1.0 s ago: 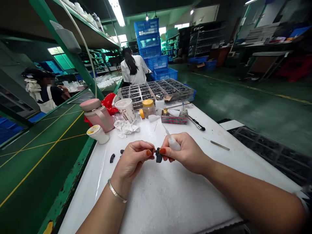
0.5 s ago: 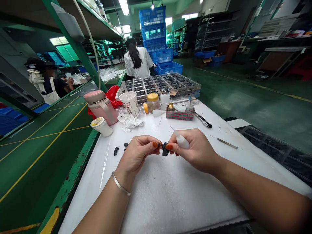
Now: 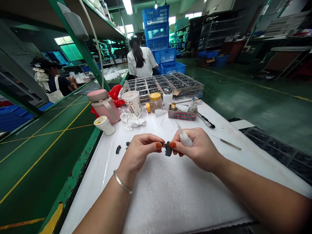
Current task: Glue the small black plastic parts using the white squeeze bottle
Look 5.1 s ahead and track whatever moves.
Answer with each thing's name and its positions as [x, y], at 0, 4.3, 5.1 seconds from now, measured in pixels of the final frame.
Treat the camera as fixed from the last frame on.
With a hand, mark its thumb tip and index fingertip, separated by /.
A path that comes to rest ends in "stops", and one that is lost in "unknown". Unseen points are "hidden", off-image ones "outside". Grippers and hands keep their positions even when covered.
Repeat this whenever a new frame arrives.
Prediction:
white squeeze bottle: [185, 138] outside [178, 123]
left hand: [165, 143]/[163, 143] [150, 136]/[146, 133] [146, 140]/[146, 138]
right hand: [167, 146]/[174, 151] outside [165, 132]/[169, 133]

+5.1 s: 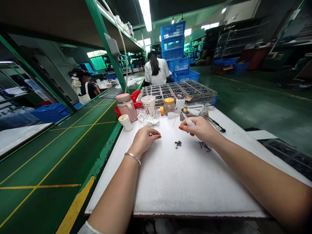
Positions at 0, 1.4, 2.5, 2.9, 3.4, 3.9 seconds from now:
white squeeze bottle: [189, 122] [201, 131] [198, 139] [191, 145] [190, 144] [192, 138]
small curved black plastic part: hidden [164, 146] [178, 142] [179, 141] [180, 146] [179, 143]
left hand: [160, 136]/[160, 135] [165, 148]/[169, 145] [181, 142]/[179, 140] [183, 145]/[181, 141] [182, 147]/[180, 143] [182, 144]/[179, 142]
right hand: [178, 129]/[181, 131] [195, 136]/[192, 136] [189, 142]/[185, 141] [190, 147]/[183, 144] [190, 147]/[182, 144] [184, 142]/[184, 144]

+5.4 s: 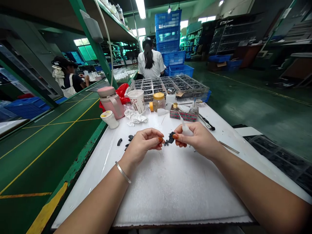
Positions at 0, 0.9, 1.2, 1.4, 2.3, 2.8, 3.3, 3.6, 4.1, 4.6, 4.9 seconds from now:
white squeeze bottle: [186, 129] [177, 136] [183, 130] [183, 130] [181, 129] [181, 130] [181, 130] [181, 130] [181, 129] [182, 128] [191, 118]
small curved black plastic part: [171, 138] [165, 141] [163, 149] stops
left hand: [164, 139]/[164, 138] [162, 142]/[164, 143] [158, 148]/[161, 152] stops
right hand: [171, 137]/[175, 139] [169, 141]/[170, 144] [174, 132]/[175, 130] [179, 132]/[178, 133] [173, 133]/[179, 133] [173, 133]/[179, 133] [173, 133]/[178, 133] [174, 134]/[177, 133] [174, 134]/[178, 133] [174, 133]/[179, 132] [187, 117]/[188, 118]

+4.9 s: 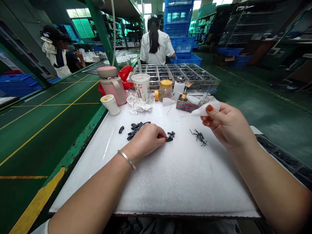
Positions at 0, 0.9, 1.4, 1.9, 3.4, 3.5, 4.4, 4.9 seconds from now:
white squeeze bottle: [208, 109] [193, 124] [198, 123] [202, 131] [197, 134] [197, 135] [192, 139] [190, 137]
small curved black plastic part: [169, 139] [177, 125] [180, 127] [182, 136] [179, 137] stops
left hand: [165, 138]/[166, 141] [178, 128]/[178, 129] [172, 124]/[169, 122] [174, 128]/[171, 126] [175, 129]/[173, 129] [175, 129]/[173, 130] [176, 130]/[171, 133] [179, 130]/[174, 134]
right hand: [204, 108]/[203, 108] [176, 126]/[179, 127] [181, 124]/[186, 131] [184, 131]/[187, 139] [183, 136]/[185, 143] [183, 136]/[186, 143] [181, 139]/[184, 142] [180, 137]/[184, 143]

